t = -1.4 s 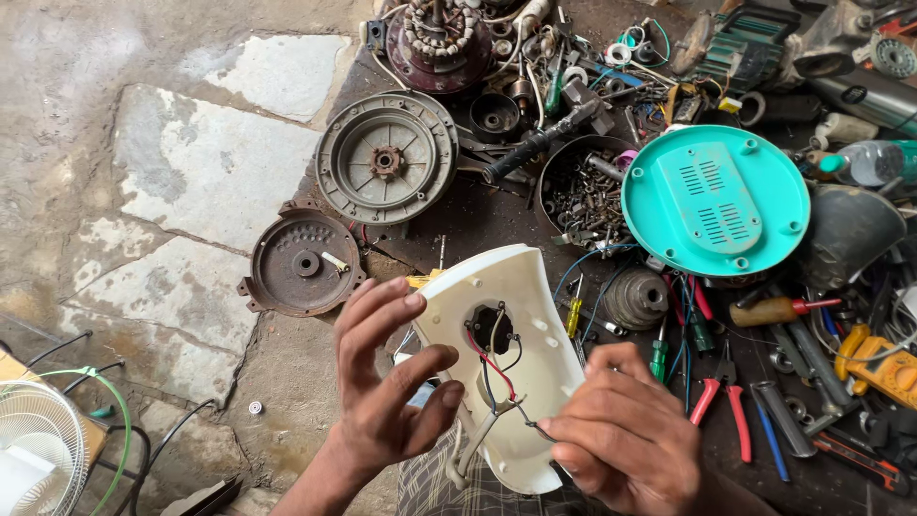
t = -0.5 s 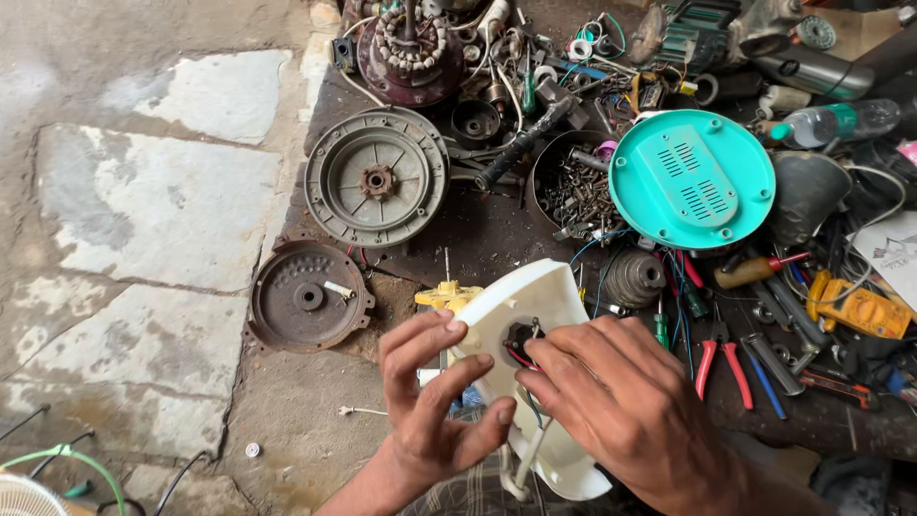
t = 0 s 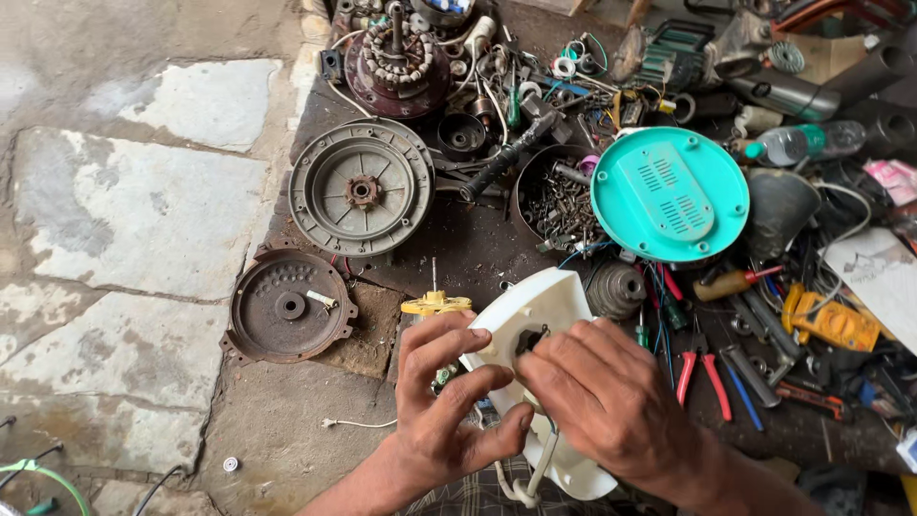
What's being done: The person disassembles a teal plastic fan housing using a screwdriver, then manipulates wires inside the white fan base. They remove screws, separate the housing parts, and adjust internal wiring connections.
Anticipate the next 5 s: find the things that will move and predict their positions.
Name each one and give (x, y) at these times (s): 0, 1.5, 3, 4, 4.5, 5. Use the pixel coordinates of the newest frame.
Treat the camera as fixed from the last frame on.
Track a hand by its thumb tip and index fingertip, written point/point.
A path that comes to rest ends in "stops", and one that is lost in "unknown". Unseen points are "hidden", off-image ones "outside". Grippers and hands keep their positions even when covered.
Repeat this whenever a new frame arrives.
white plastic fan base with wires: (539, 380) (571, 385) (558, 392) (547, 393) (557, 387) (555, 388)
left hand: (533, 404)/(500, 370) (516, 364)/(508, 344) (505, 364)/(500, 353) (479, 372)/(468, 364) (505, 378)/(488, 367) (507, 384)/(493, 374)
right hand: (532, 371)/(530, 348) (561, 348)/(562, 337) (549, 371)/(541, 363) (581, 415)/(584, 393) (549, 371)/(560, 334) (567, 352)/(564, 329)

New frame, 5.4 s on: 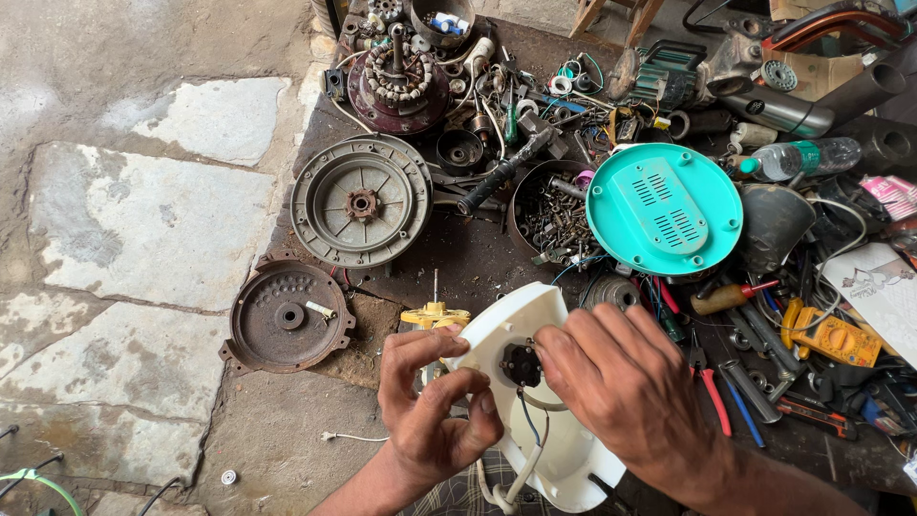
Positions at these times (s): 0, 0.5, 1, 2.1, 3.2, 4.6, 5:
white plastic fan base with wires: (537, 393) (535, 399) (532, 402) (549, 413) (531, 416) (546, 414) (545, 410)
left hand: (485, 386)/(473, 377) (494, 396)/(462, 379) (484, 395)/(468, 382) (492, 395)/(481, 388) (467, 396)/(453, 389) (494, 395)/(478, 388) (493, 393)/(476, 386)
right hand: (553, 353)/(555, 335) (538, 351)/(548, 334) (547, 359)/(547, 344) (571, 370)/(565, 354) (547, 386)/(538, 360) (555, 386)/(556, 364) (559, 380)/(557, 355)

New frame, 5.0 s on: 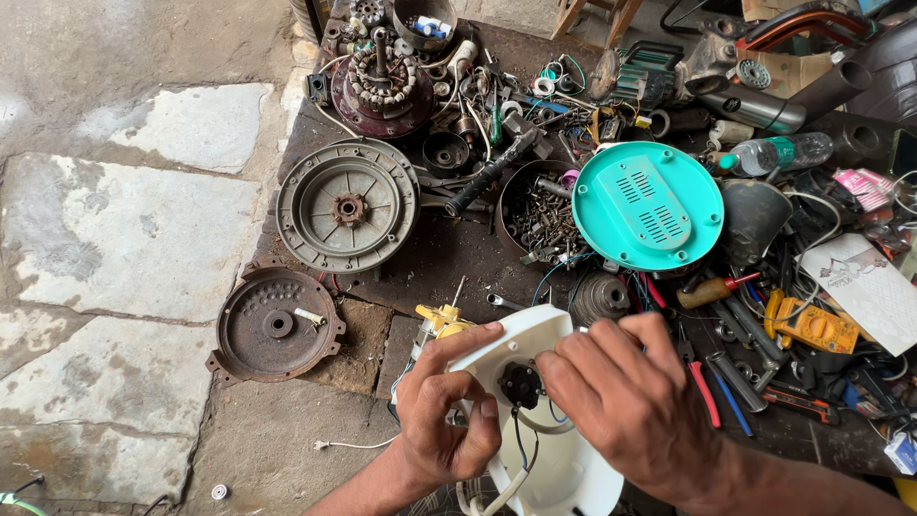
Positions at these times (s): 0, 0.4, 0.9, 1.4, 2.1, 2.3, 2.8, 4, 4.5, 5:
white plastic fan base with wires: (537, 407) (536, 411) (542, 417) (542, 419) (522, 407) (517, 406) (518, 413) (528, 418) stops
left hand: (486, 392)/(469, 387) (484, 399)/(471, 393) (492, 404)/(478, 397) (490, 406)/(476, 398) (454, 389)/(439, 377) (456, 389)/(445, 378) (468, 398)/(455, 390) (475, 405)/(463, 397) (475, 416)/(458, 406) (462, 408)/(452, 405)
right hand: (551, 378)/(548, 353) (548, 379)/(550, 353) (554, 392)/(545, 367) (562, 394)/(550, 359) (579, 390)/(592, 376) (559, 463)/(570, 433) (546, 410)/(553, 386) (554, 403)/(555, 390) (547, 418)/(548, 406) (555, 406)/(552, 392)

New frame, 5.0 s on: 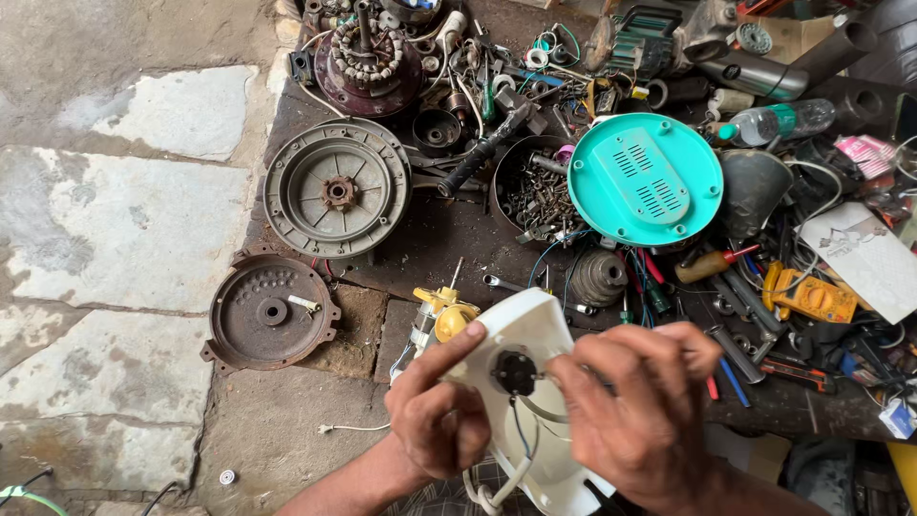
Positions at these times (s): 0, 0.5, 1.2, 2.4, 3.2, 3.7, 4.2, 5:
white plastic fan base with wires: (526, 398) (523, 397) (527, 394) (518, 387) (529, 370) (570, 358) (621, 379) (573, 286)
fan motor with yellow plate: (441, 318) (441, 318) (441, 318) (441, 318) (441, 318) (441, 318) (478, 345) (436, 361)
left hand: (463, 384)/(452, 382) (460, 374)/(446, 371) (464, 374)/(446, 380) (448, 368)/(433, 369) (448, 347)/(430, 348) (506, 316)/(478, 301) (489, 362)/(497, 290) (449, 348)/(446, 306)
right hand: (556, 380)/(553, 365) (555, 389)/(540, 369) (568, 378)/(554, 361) (553, 386)/(533, 364) (616, 447)/(631, 423) (666, 464)/(645, 320) (662, 422)/(704, 315) (676, 245)/(634, 224)

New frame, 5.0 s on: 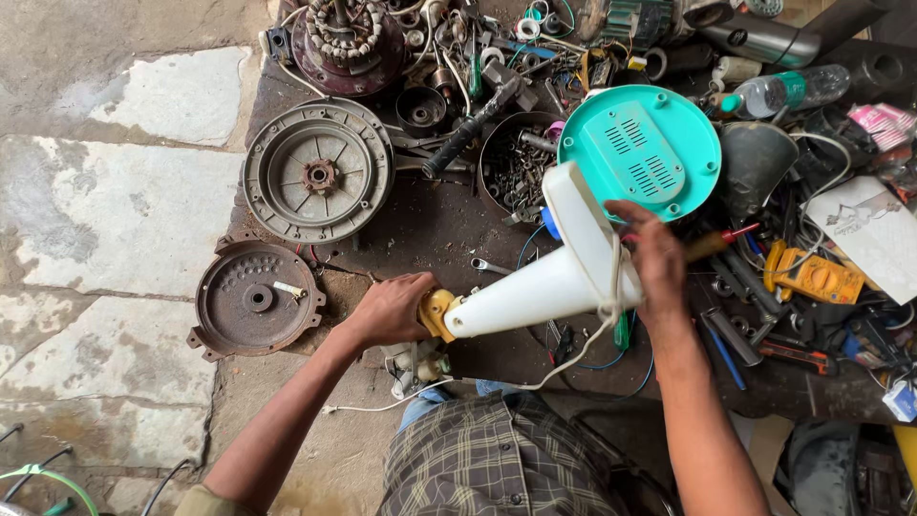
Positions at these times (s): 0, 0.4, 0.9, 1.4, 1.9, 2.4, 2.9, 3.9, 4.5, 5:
white plastic fan base with wires: (559, 275) (566, 260) (526, 231) (484, 215) (471, 172) (470, 171) stops
fan motor with yellow plate: (415, 355) (420, 349) (426, 356) (429, 361) (447, 325) stops
yellow-handled screwdriver: hidden hidden (548, 281) (520, 287) (482, 296) (455, 277) (458, 278) hidden hidden (453, 266)
left hand: (434, 340)/(431, 296) (446, 334)/(440, 291) (443, 336)/(434, 300) (437, 330)/(423, 304) (455, 286)/(430, 263) (448, 277)/(436, 261) (447, 275)/(439, 264) (447, 278)/(436, 259) (450, 277)/(434, 254) (456, 286)/(433, 251)
right hand: (665, 232)/(624, 208) (534, 291)/(539, 280) (540, 285)/(554, 281) (545, 277)/(549, 267) (485, 305)/(488, 285) (452, 282)/(454, 266) (451, 282)/(457, 270) (460, 287)/(464, 282) (451, 275)/(460, 259) (449, 272)/(450, 267)

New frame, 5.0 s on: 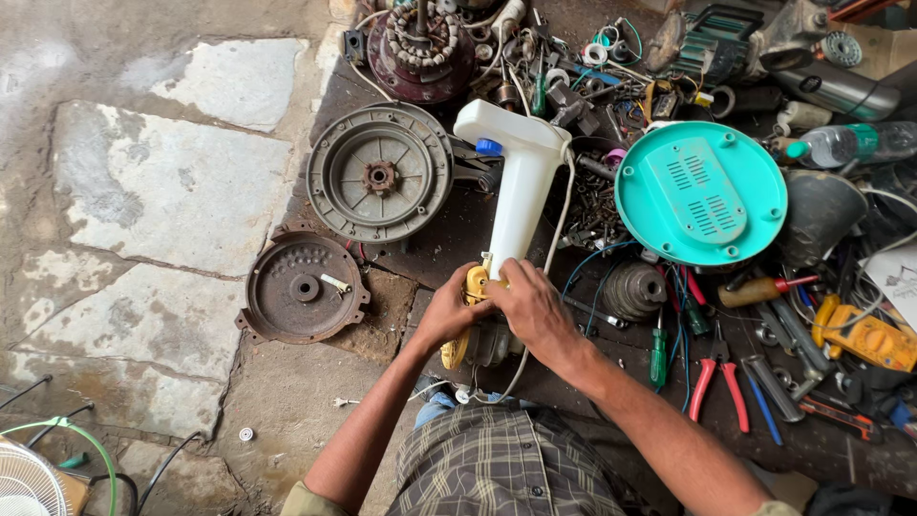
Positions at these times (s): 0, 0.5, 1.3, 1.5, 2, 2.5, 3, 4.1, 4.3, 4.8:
white plastic fan base with wires: (523, 183) (523, 183) (523, 180) (522, 182) (527, 182) (529, 183) (549, 180) (567, 165) (649, 128) (656, 150)
fan motor with yellow plate: (481, 343) (480, 342) (479, 340) (478, 342) (488, 340) (487, 345) (494, 342) (496, 342) (470, 328) (479, 321)
yellow-handled screwdriver: (499, 284) (496, 286) (493, 291) (503, 287) (559, 241) hidden hidden hidden hidden hidden
left hand: (496, 303)/(475, 265) (491, 302)/(476, 259) (494, 302)/(473, 263) (491, 301)/(475, 259) (501, 309)/(458, 261) (495, 319)/(467, 272) (501, 329)/(468, 276) (482, 332)/(475, 316) (449, 312)/(439, 310) (467, 294)/(446, 260)
right hand: (495, 290)/(497, 285) (495, 293)/(506, 275) (495, 298)/(503, 276) (495, 298)/(494, 277) (552, 266)/(551, 245) (493, 250)/(499, 244) (511, 246)/(544, 230) (530, 230)/(568, 219) (594, 202)/(619, 193) (609, 221)/(616, 212)

